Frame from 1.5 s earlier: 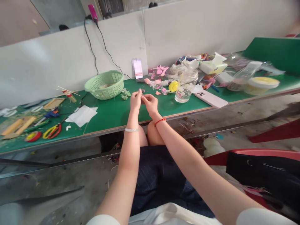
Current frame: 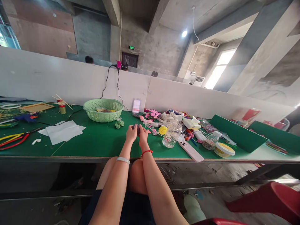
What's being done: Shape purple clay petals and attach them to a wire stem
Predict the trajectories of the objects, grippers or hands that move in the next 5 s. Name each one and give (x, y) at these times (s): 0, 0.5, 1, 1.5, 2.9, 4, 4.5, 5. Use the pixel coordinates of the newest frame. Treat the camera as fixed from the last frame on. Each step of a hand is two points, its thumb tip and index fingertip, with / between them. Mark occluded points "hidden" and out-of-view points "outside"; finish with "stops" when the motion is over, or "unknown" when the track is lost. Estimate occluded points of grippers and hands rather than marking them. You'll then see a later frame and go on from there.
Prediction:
flattened purple clay petal: (137, 129) (136, 130) (135, 131) (136, 130) (136, 130) (131, 130) (132, 132) (132, 133)
left hand: (136, 125)/(136, 127) (140, 125)/(137, 128) (134, 123)/(133, 130) (136, 124)/(134, 127) (134, 121)/(137, 124) (138, 125)/(136, 126) (130, 119)/(136, 125) (133, 122)/(135, 127)
right hand: (140, 123)/(139, 130) (139, 127)/(138, 132) (138, 128)/(136, 129) (134, 128)/(136, 129) (137, 127)/(136, 129) (136, 128)/(131, 131) (136, 127)/(131, 131) (137, 127)/(135, 131)

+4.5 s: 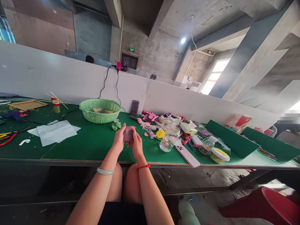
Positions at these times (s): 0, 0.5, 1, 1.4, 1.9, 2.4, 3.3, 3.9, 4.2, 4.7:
left hand: (128, 122)/(133, 128) (130, 125)/(132, 130) (135, 127)/(134, 132) (134, 126)/(135, 131) (136, 128)/(135, 130) (136, 130)/(135, 129) (136, 127)/(135, 129) (134, 127)/(134, 130) (133, 126)/(132, 131) (136, 129)/(134, 130)
right hand: (134, 130)/(129, 134) (135, 130)/(132, 134) (135, 130)/(132, 133) (135, 130)/(132, 133) (135, 129)/(133, 133) (136, 129)/(134, 134) (140, 129)/(138, 135) stops

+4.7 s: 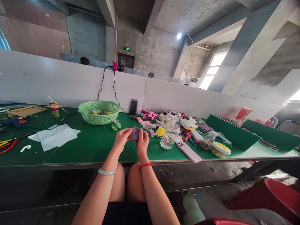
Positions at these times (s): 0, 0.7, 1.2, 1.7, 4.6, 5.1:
flattened purple clay petal: (135, 134) (133, 115) (135, 116) (131, 117) (131, 127) (132, 127)
left hand: (136, 128)/(134, 130) (135, 111)/(131, 113) (135, 113)/(133, 114) (131, 114)/(130, 115) (131, 123)/(129, 125) (132, 124)/(130, 125)
right hand: (141, 128)/(139, 134) (143, 112)/(143, 115) (131, 112)/(137, 110) (131, 111)/(137, 108) unknown

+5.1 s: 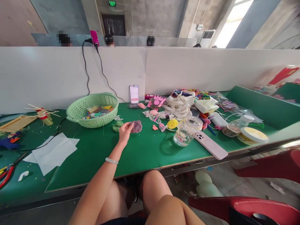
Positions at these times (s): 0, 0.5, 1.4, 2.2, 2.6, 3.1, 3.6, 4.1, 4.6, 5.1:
flattened purple clay petal: (136, 127) (133, 126) (133, 121) (134, 120) (133, 120) (133, 120) (132, 119) (133, 119) (136, 115) (132, 118)
left hand: (135, 124)/(133, 123) (133, 122)/(132, 122) (134, 118)/(134, 118) (133, 119)/(131, 118) (134, 119)/(131, 118) (134, 119)/(131, 118) (132, 118)/(131, 120) (136, 120)/(134, 124) (129, 116)/(131, 118) (131, 118)/(130, 115)

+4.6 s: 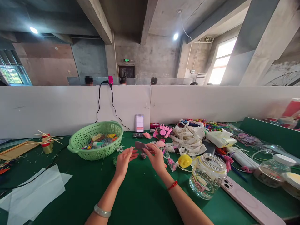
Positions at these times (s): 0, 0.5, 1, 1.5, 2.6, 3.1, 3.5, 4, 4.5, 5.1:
flattened purple clay petal: (141, 146) (136, 150) (137, 158) (138, 158) (140, 161) (140, 159) (139, 155) (140, 152) (142, 157) (140, 156)
left hand: (134, 147)/(136, 149) (136, 150)/(134, 145) (140, 153)/(138, 150) (141, 154)/(139, 150) (141, 155)/(141, 153) (139, 150)/(141, 151) (142, 153)/(139, 153) (136, 148)/(138, 150) (141, 153)/(139, 153) (138, 150)/(138, 154)
right hand: (143, 148)/(142, 148) (142, 147)/(141, 144) (138, 154)/(136, 152) (141, 152)/(142, 156) (140, 149)/(141, 155) (139, 151)/(144, 156) (142, 147)/(142, 151) (142, 148)/(145, 153) (139, 153)/(141, 153) (139, 152)/(140, 153)

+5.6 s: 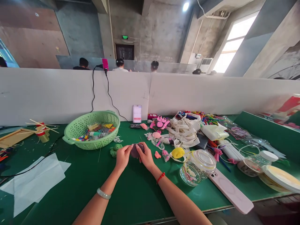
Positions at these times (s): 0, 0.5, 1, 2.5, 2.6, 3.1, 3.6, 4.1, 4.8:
flattened purple clay petal: (136, 151) (134, 140) stops
left hand: (135, 144)/(135, 148) (131, 140)/(135, 139) (131, 140)/(135, 139) (136, 145)/(135, 141) (136, 144)/(134, 142) (130, 138)/(133, 141) (133, 141)/(133, 140) (137, 145)/(134, 141) (138, 147)/(135, 142)
right hand: (136, 145)/(137, 146) (136, 133)/(136, 137) (137, 134)/(137, 137) (136, 134)/(136, 137) (135, 134)/(135, 137) stops

